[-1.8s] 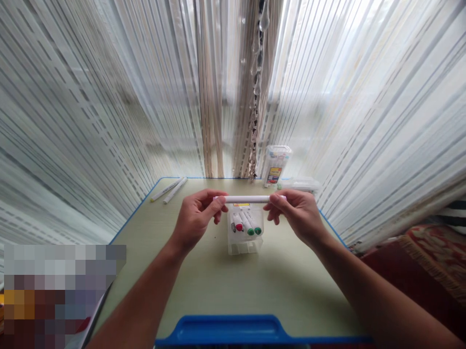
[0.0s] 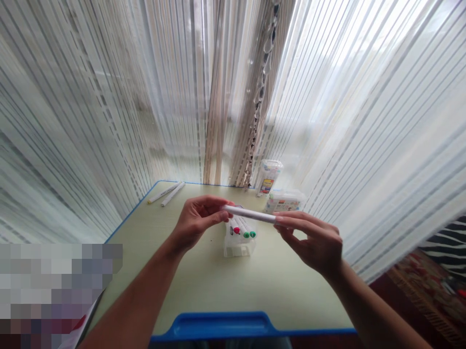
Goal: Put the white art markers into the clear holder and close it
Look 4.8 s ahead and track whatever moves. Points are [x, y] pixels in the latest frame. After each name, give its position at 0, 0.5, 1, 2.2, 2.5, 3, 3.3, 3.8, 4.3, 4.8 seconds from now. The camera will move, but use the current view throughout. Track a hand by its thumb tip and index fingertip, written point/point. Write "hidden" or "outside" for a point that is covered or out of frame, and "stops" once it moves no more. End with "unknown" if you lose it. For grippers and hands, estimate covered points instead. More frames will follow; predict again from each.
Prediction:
white marker with purple-pink cap end: [253, 215] [261, 220] [277, 235] [246, 234] [243, 232] [242, 228] [243, 231] [241, 228] stops
left hand: [230, 217]/[229, 205] [229, 210]/[228, 203] [215, 196]/[217, 200] [219, 201]/[222, 205] [219, 202]/[223, 206] [218, 201]/[222, 205] [218, 201]/[222, 205] [218, 201]/[221, 205] [202, 205]/[206, 204] [182, 200]/[174, 194]
right hand: [281, 226]/[273, 223] [279, 233]/[276, 228] [297, 245]/[295, 244] [249, 240]/[246, 238] [242, 240]/[242, 235] [236, 236]/[240, 232] [236, 238]/[241, 234] [247, 235]/[246, 231] [268, 207]/[269, 223] [265, 210]/[266, 221]

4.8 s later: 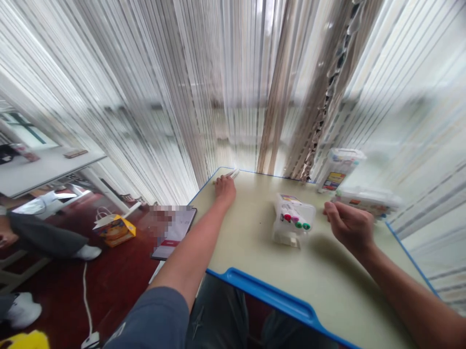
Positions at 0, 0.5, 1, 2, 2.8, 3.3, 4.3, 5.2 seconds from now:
white marker with dark green cap end: [232, 176] [260, 161] [298, 195] [297, 196] [299, 203] stops
left hand: [237, 183]/[231, 177] [253, 170]/[254, 168] [283, 193]/[280, 193] [271, 191]/[275, 190] [278, 199]/[279, 201] [276, 199]/[279, 198] [270, 189]/[278, 189] [279, 201]/[279, 197]
right hand: [326, 204]/[325, 217] [332, 198]/[324, 204] [324, 206]/[320, 198] [324, 205]/[319, 199] [322, 207]/[319, 208] [320, 210]/[317, 206] [329, 207]/[322, 197] [326, 209]/[325, 206]

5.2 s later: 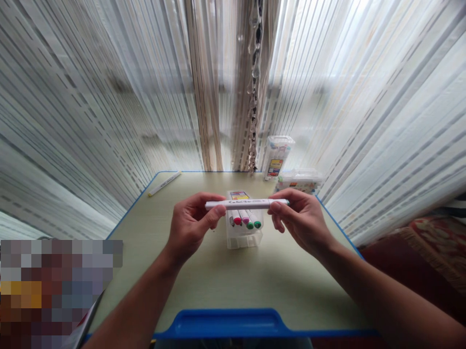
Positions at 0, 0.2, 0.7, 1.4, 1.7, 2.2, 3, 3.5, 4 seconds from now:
left hand: [225, 208]/[225, 202] [217, 201]/[224, 198] [223, 207]/[226, 204] [216, 206]/[228, 201] [212, 202]/[225, 197] [228, 210]/[228, 205] [229, 210]/[230, 204] [217, 201]/[226, 195] [231, 212]/[229, 207]
right hand: [272, 206]/[271, 202] [279, 196]/[271, 200] [271, 205]/[268, 203] [274, 199]/[269, 203] [281, 196]/[269, 198] [269, 206]/[267, 204] [269, 207]/[266, 202] [277, 197]/[267, 195] [268, 209]/[268, 204]

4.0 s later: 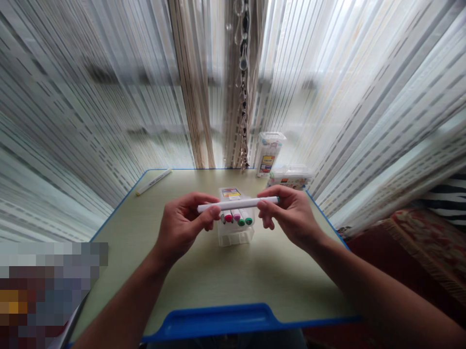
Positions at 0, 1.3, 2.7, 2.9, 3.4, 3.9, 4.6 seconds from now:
left hand: [221, 210]/[220, 204] [220, 209]/[218, 203] [217, 205]/[218, 199] [210, 201]/[217, 195] [205, 199]/[214, 196] [207, 205]/[213, 195] [228, 232]/[230, 211]
right hand: [258, 205]/[259, 200] [258, 204]/[253, 200] [262, 200]/[254, 195] [268, 193]/[256, 191] [265, 196]/[258, 193] [264, 195]/[259, 193] [261, 198]/[259, 200]

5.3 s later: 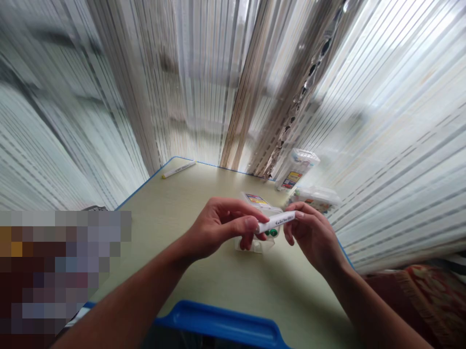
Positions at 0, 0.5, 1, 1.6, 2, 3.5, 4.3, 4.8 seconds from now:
white marker with dark green cap end: [277, 222] [277, 222] [277, 222] [274, 209] [268, 209] [266, 212] [264, 208] [267, 207]
left hand: [260, 223]/[267, 223] [257, 230]/[266, 222] [259, 238]/[268, 222] [250, 212]/[252, 203] [244, 205]/[246, 201] [244, 198]/[242, 202] [241, 199]/[240, 199] [241, 199]/[242, 198]
right hand: [294, 212]/[290, 213] [294, 213]/[289, 214] [294, 212]/[289, 214] [305, 211]/[303, 212] [298, 219]/[294, 212] [293, 239]/[293, 217] [294, 229]/[292, 215] [298, 224]/[296, 215]

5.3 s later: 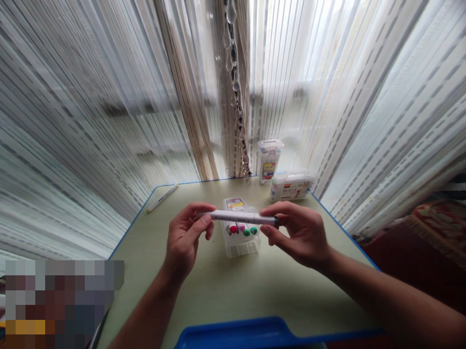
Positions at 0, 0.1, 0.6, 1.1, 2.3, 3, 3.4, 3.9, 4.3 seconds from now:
white marker with dark green cap end: [240, 216] [240, 216] [239, 215] [238, 215] [242, 213] [274, 230] [283, 246] [265, 234] [252, 230]
left hand: [210, 215]/[215, 210] [210, 216]/[214, 211] [210, 216]/[214, 210] [216, 213]/[218, 212] [220, 215]/[218, 209] [213, 214]/[213, 204] [208, 213]/[212, 204] [209, 213]/[213, 205] [211, 215]/[215, 206]
right hand: [261, 230]/[260, 218] [260, 229]/[260, 219] [260, 224]/[258, 215] [260, 221]/[257, 214] [264, 220]/[261, 209] [301, 240]/[293, 230] [296, 262]/[291, 261] [269, 242]/[262, 239] [257, 239]/[252, 229]

